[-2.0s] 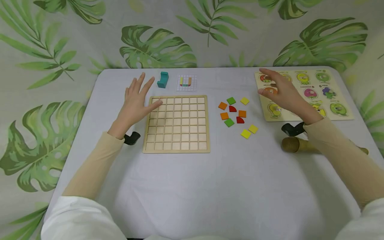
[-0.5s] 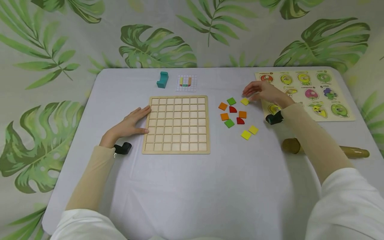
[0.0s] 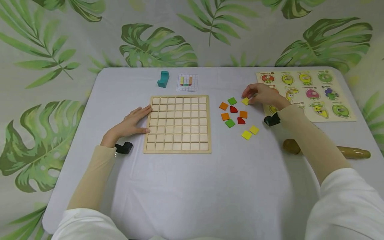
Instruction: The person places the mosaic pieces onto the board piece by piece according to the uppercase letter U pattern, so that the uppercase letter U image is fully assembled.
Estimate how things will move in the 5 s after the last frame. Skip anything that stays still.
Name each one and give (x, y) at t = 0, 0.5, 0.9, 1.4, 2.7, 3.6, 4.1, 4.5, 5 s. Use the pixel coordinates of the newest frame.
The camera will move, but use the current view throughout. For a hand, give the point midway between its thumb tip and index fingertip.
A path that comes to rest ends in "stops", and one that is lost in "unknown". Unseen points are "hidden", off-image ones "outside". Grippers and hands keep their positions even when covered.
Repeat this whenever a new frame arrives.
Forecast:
yellow square tile: (245, 101) (246, 100) (233, 98) (200, 101) (165, 107) stops
right hand: (248, 99) (248, 98) (236, 95) (202, 98) (169, 104) (216, 95) (244, 106) (248, 118) (247, 132)

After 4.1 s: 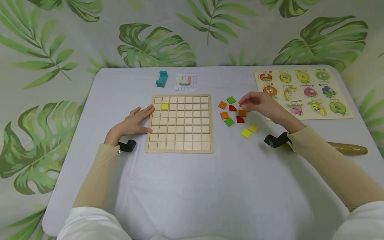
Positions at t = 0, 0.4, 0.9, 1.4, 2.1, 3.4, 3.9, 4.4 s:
yellow square tile: (246, 133) (246, 133) (246, 133) (244, 133) (229, 125) (164, 113) stops
right hand: (242, 105) (247, 117) (246, 130) (245, 133) (231, 123) (168, 111) (168, 111) (189, 105)

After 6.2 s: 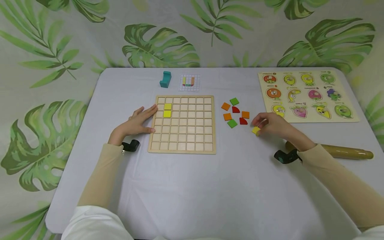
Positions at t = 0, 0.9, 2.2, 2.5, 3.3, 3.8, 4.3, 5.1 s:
yellow square tile: (256, 131) (249, 132) (168, 121) stops
right hand: (256, 128) (251, 131) (172, 120) (171, 119) (197, 108) (233, 99) (239, 103) (235, 109)

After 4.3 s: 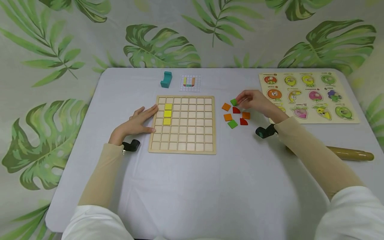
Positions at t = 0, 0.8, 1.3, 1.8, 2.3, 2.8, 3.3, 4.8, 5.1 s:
red quarter-circle tile: (236, 111) (234, 110) (229, 109) (195, 116) (171, 125) (166, 128) stops
right hand: (240, 103) (236, 110) (228, 108) (197, 115) (175, 123) (170, 125) (169, 127) (239, 106) (243, 110)

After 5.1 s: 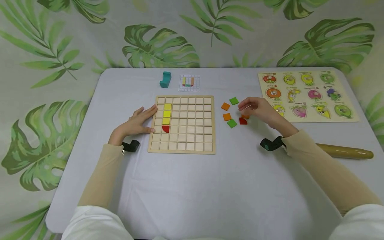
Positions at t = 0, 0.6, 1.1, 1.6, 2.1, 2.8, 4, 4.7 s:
green square tile: (232, 123) (231, 123) (231, 125) (231, 126) (230, 127) (210, 124) (173, 129) (174, 129)
right hand: (242, 110) (235, 121) (234, 123) (234, 124) (232, 127) (212, 122) (177, 127) (202, 108)

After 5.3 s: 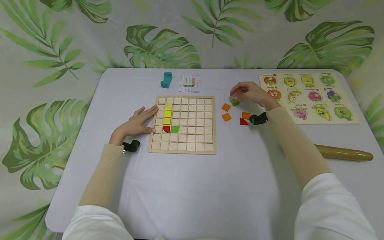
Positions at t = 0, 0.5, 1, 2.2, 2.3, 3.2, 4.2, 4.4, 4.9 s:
green square tile: (235, 102) (235, 102) (234, 101) (205, 115) (200, 119) (182, 130) stops
right hand: (234, 96) (237, 98) (236, 101) (207, 112) (202, 115) (185, 127) (226, 115) (238, 114) (243, 120)

